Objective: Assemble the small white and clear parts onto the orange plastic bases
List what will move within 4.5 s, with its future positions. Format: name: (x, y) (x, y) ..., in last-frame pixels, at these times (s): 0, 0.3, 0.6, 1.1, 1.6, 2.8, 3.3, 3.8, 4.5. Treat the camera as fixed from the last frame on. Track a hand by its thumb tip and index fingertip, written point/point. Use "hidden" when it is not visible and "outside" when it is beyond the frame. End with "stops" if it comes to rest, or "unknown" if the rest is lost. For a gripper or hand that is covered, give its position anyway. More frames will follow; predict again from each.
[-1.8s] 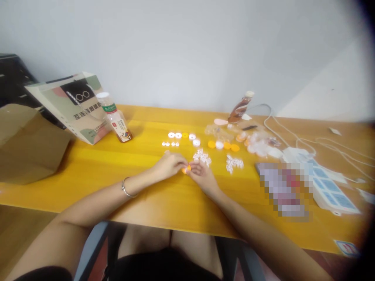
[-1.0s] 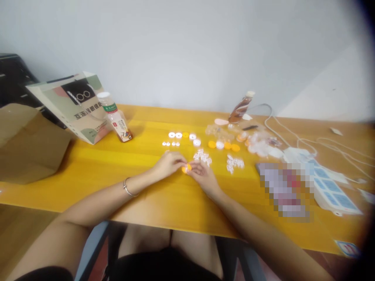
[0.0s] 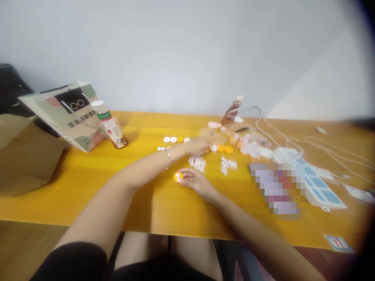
orange round plastic base: (179, 177) (178, 178) (178, 178) (180, 172) (183, 169) (183, 172) (181, 175) stops
white round plastic cover: (214, 148) (208, 147) (201, 145) (164, 156) (169, 162) (178, 173) stops
small white insert: (178, 177) (178, 178) (178, 178) (179, 172) (183, 169) hidden hidden hidden hidden
right hand: (180, 182)/(179, 173) (180, 182)/(179, 173) (179, 182)/(179, 173) (180, 178)/(181, 167) (183, 174)/(185, 164) (184, 179)/(183, 169) (180, 182)/(181, 172) stops

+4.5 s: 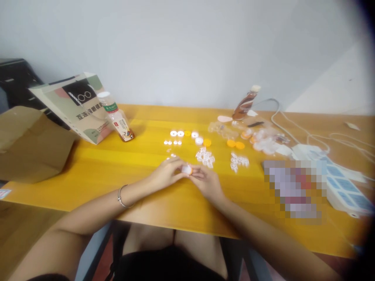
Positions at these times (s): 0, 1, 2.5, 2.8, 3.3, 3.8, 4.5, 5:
orange round plastic base: (189, 171) (189, 166) (192, 164) (191, 163) (191, 166) (190, 170) (185, 170) (186, 170)
white round plastic cover: (186, 169) (175, 177) (177, 176) (182, 163) (186, 166) (187, 169) (185, 166) (184, 165)
left hand: (189, 174)/(188, 170) (175, 180)/(181, 174) (177, 181)/(181, 176) (180, 167)/(184, 159) (184, 171)/(190, 162) (183, 171)/(189, 166) (186, 166)/(187, 167) (185, 168)/(186, 164)
right hand: (189, 175)/(189, 168) (189, 172)/(191, 163) (191, 169)/(195, 161) (191, 169)/(195, 162) (190, 172)/(191, 165) (189, 174)/(189, 166) stops

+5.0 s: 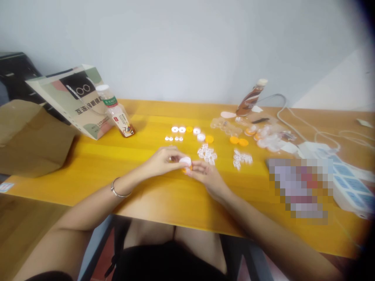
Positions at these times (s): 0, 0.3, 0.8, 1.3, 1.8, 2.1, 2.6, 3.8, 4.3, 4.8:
orange round plastic base: (187, 167) (190, 165) (189, 168) (188, 170) (187, 171) (187, 170) (192, 162) (191, 162) (190, 162) (193, 160)
white round plastic cover: (185, 162) (174, 174) stops
small white insert: hidden (189, 165) (188, 167) (187, 170) (186, 172) (187, 171) (191, 162) (190, 161) (190, 160) (193, 159)
left hand: (186, 165)/(188, 161) (174, 178)/(181, 174) (185, 168)/(187, 167) (180, 171)/(185, 169) (180, 169)/(186, 170) (178, 170)/(186, 170) (179, 172)/(178, 167) (189, 166)/(187, 165) (190, 164)/(185, 160) (178, 183)/(182, 175)
right hand: (188, 172)/(188, 164) (191, 172)/(192, 161) (189, 171)/(190, 164) (188, 173)/(191, 165) (189, 173)/(191, 168) (189, 173)/(191, 168) (192, 167)/(192, 158) (192, 166)/(196, 162) (193, 165)/(196, 161) (195, 164)/(198, 157)

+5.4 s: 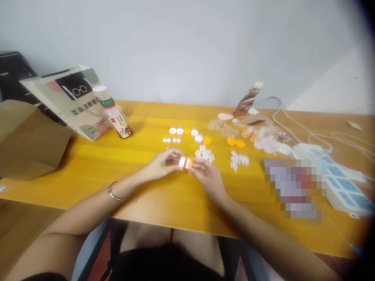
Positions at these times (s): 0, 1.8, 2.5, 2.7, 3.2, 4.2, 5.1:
white round plastic cover: (183, 162) (180, 171) (183, 183) stops
white lattice plastic piece: hidden hidden hidden hidden (205, 157) (197, 154) (194, 156)
small white plastic clip: hidden hidden hidden hidden (199, 153) (189, 152) (191, 154)
left hand: (182, 168)/(183, 158) (177, 177)/(182, 173) (187, 166)/(189, 161) (194, 155)/(196, 155) (198, 155)/(196, 158) (188, 152)/(191, 147) (190, 154)/(192, 151)

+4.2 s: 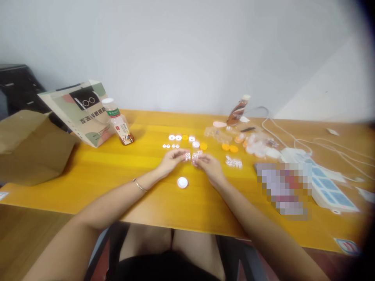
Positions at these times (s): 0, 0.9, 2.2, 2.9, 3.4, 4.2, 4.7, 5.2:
white lattice plastic piece: (195, 158) (192, 160) (193, 161) (192, 159) (204, 154) (197, 158) (194, 158) (192, 161)
left hand: (187, 157)/(189, 152) (188, 158)/(190, 156) (190, 160)/(191, 159) (192, 161)/(190, 158) (194, 164)/(198, 156) (184, 156)/(185, 155) (189, 159)/(190, 154) (189, 160)/(193, 157)
right hand: (194, 159)/(197, 158) (194, 160)/(192, 160) (193, 162)/(193, 162) (192, 164)/(191, 163) (202, 156)/(204, 152) (197, 159)/(198, 156) (193, 162)/(195, 157) (191, 166)/(192, 159)

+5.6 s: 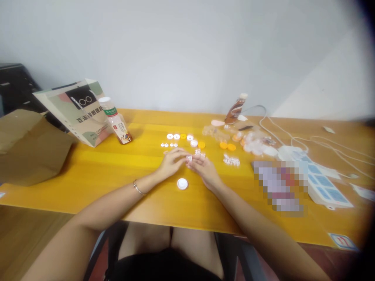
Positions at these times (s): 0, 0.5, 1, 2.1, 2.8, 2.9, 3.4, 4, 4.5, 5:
white round plastic cover: (182, 183) (182, 183) (182, 183) (187, 169) (187, 170) (187, 169) (189, 169) stops
white lattice plastic piece: (189, 158) (189, 158) (189, 159) (186, 165) (187, 167) stops
left hand: (187, 158)/(191, 156) (189, 159)/(190, 155) (189, 159)/(189, 155) (187, 165)/(189, 164) (188, 168)/(190, 169) (188, 168)/(189, 169) (194, 163)/(194, 160) (188, 168)/(190, 168) stops
right hand: (189, 162)/(190, 157) (190, 162)/(191, 159) (189, 162)/(190, 160) (184, 173)/(187, 169) (184, 173)/(187, 170) (183, 173)/(187, 170) (184, 173)/(188, 170) (184, 173)/(188, 173) stops

